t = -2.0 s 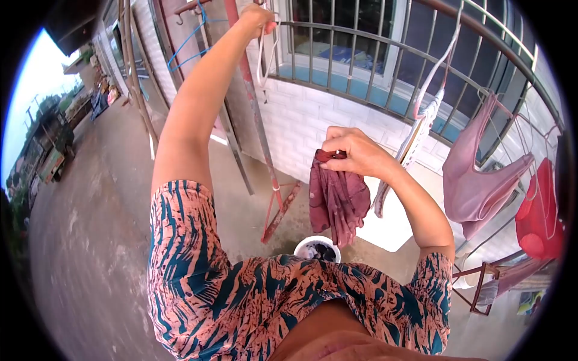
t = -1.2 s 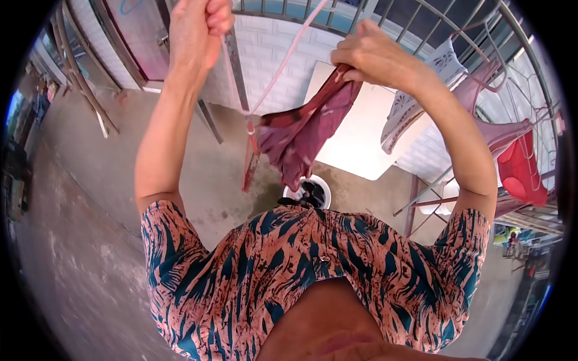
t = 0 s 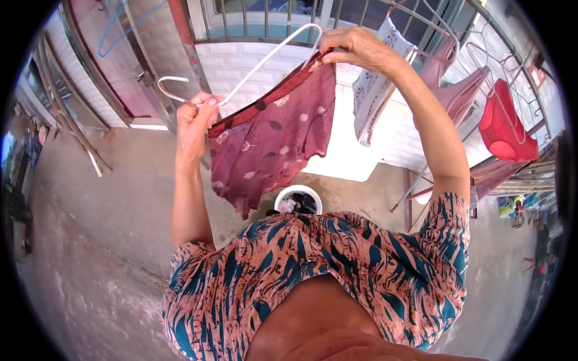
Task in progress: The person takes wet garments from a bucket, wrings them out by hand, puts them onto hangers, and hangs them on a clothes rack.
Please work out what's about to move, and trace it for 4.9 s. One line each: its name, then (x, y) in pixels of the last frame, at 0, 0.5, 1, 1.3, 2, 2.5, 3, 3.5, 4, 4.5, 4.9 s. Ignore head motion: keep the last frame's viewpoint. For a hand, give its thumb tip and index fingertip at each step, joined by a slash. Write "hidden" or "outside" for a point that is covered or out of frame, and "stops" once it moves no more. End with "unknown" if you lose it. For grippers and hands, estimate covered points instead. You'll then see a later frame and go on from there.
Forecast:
maroon leaf-print shirt: (271, 137) (254, 140) (262, 123) (257, 109) (266, 107) (226, 128) (258, 119) (269, 96) (263, 103) (261, 99) (227, 67)
white clothes hanger: (237, 88) (227, 118) (225, 69) (211, 54) (224, 28) (218, 25) (245, 31) outside (277, 4) (271, 4) outside
left hand: (215, 99)/(222, 104) (215, 121)/(218, 127) (211, 68)/(219, 72) (193, 59)/(202, 62) (209, 21)/(219, 25) (151, 32)/(171, 49) (173, 90)/(179, 93) (159, 91)/(158, 72) (142, 45)/(165, 49) (200, 38)/(202, 46) outside
right hand: (325, 63)/(325, 52) (302, 62)/(306, 54) (313, 65)/(305, 33) (347, 34)/(344, 31) (357, 6)/(353, 2) (307, 18)/(311, 18) (333, 21)/(337, 19) (369, 12)/(371, 16) (361, 11)/(361, 14) (352, 3)/(353, 12) (352, 20)/(360, 11)

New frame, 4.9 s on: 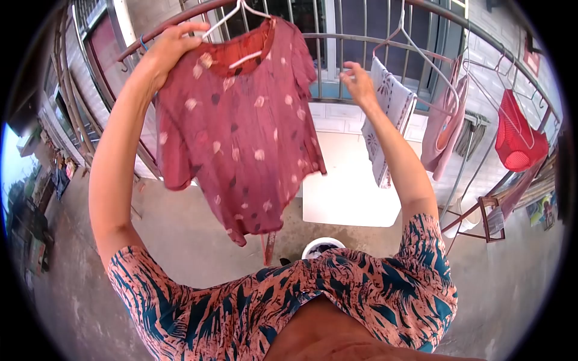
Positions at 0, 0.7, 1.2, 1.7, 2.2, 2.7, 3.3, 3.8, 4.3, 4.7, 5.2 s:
maroon leaf-print shirt: (239, 131) (257, 90) stops
white plastic bucket: (323, 250) (323, 250) (323, 250) (323, 250) (325, 251) (321, 281) (326, 284) stops
pale pink towel: hidden (313, 252) (313, 252) (313, 252) (310, 256) (326, 256) (307, 301) (301, 281) (341, 268) (320, 289) (327, 272)
left hand: (201, 35)/(210, 30) (286, 157)/(290, 135) (288, 289)/(291, 288) (292, 281)/(296, 275) (309, 266)/(310, 261) (320, 249)/(319, 251) (317, 303)/(318, 302) (295, 252)/(300, 255) (324, 283)/(330, 268) (319, 295)/(323, 290) (309, 282)/(323, 277)
right hand: (341, 75)/(346, 65) (329, 197)/(329, 194) (342, 301)/(341, 301) (328, 283)/(338, 277) (332, 277)/(337, 281) (308, 311)/(312, 315) (319, 314)/(318, 312) (323, 288)/(310, 286) (329, 275)/(330, 275) (324, 290)/(329, 286) (333, 288)/(322, 293)

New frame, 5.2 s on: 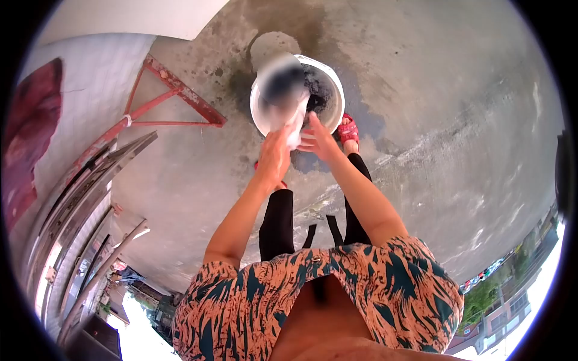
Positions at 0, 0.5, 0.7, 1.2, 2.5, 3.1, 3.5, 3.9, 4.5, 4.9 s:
pale pink towel: (291, 117) (268, 218) (274, 220) (248, 230) outside (261, 260) outside outside (231, 227) (220, 246)
left hand: (286, 145)/(293, 128) (231, 212)/(219, 178) (219, 138)/(232, 115) (215, 152)/(239, 131) outside (278, 175)/(248, 142) unknown
right hand: (310, 113)/(303, 120) (292, 132)/(267, 141) (279, 182)/(239, 168) (244, 210)/(244, 185) outside/(210, 351) (261, 230)/(287, 185) outside outside/(236, 358) (234, 205)/(250, 157) (224, 218)/(229, 176)

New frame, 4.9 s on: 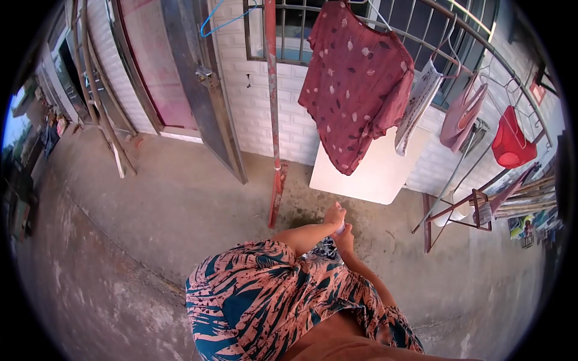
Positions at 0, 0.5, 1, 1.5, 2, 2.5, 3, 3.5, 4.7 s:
pale pink towel: (340, 227) (339, 202) (304, 195) (305, 191) (313, 191) (307, 217) (294, 221) (297, 196) (345, 54)
blue clothes hanger: (224, 16) (224, 16) (224, 16) (224, 16) (224, 16) (224, 16) (224, 16) (224, 16) (412, 62)
left hand: (345, 208)/(340, 206) (330, 189)/(336, 195) (325, 180)/(329, 167) (287, 190)/(289, 180) (316, 189)/(319, 183) (292, 210)/(297, 200) (277, 210)/(276, 199) (289, 193)/(289, 179) (388, 74)/(386, 64)
right hand: (328, 231)/(345, 224) (349, 210)/(352, 198) (350, 197)/(344, 200) (312, 160)/(298, 159) (336, 191)/(331, 179) (326, 202)/(318, 197) (331, 186)/(319, 188) (322, 159)/(314, 162) (394, 85)/(392, 84)

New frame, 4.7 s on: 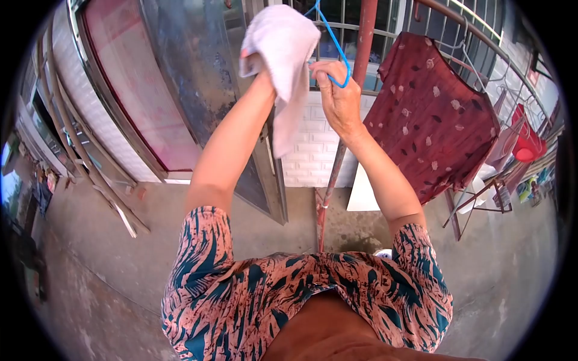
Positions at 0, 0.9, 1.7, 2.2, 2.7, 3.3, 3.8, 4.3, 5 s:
pale pink towel: (282, 59) (291, 103) (317, 106) (323, 112) (312, 106) (279, 108) stops
blue clothes hanger: (330, 45) (320, 48) (341, 38) (339, 39) (324, 45) (269, 58) hidden hidden hidden
left hand: (321, 64)/(319, 55) (286, 51)/(286, 48) (297, 36)/(296, 38) (280, 38)/(275, 41) (267, 42)/(259, 42) (280, 155)/(284, 143) (233, 287)/(234, 287) (288, 263)/(289, 259) (316, 233)/(315, 231)
right hand: (318, 73)/(317, 72) (324, 72)/(321, 79) (346, 66)/(338, 64) (362, 77)/(353, 60) (344, 66)/(343, 62) (343, 187)/(339, 181) (384, 300)/(383, 298) (367, 273)/(365, 273) (341, 282)/(338, 279)

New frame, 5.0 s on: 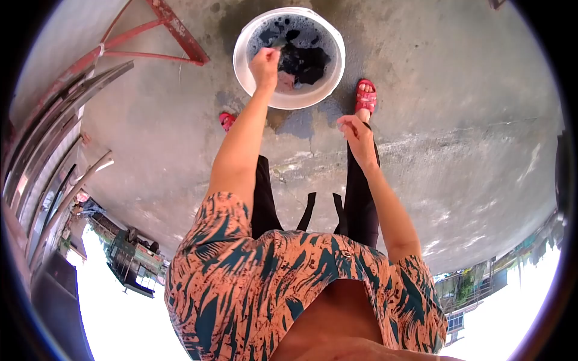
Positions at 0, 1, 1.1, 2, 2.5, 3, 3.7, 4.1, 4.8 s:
small tan stocking: (285, 81) (321, 119) (320, 122) (318, 65) (316, 37) stops
green and gray garment: (278, 49) (278, 49) (278, 49) (266, 68) (261, 112) (281, 170) (313, 76) (290, 60) (292, 120)
left hand: (280, 54)/(277, 52) (319, 157)/(316, 153) (313, 156)/(311, 150) (248, 100)/(249, 102) (229, 148)/(227, 129) (236, 235)/(247, 230) (303, 99)/(294, 69) (315, 62)/(317, 49) (266, 189)/(283, 177)
right hand: (346, 127)/(342, 123) (320, 92)/(302, 96) (320, 89)/(309, 91) (320, 50)/(323, 41) (308, 100)/(304, 78) (316, 73)/(297, 77) (332, 99)/(330, 84) (301, 58)/(301, 52) (311, 65)/(287, 74)

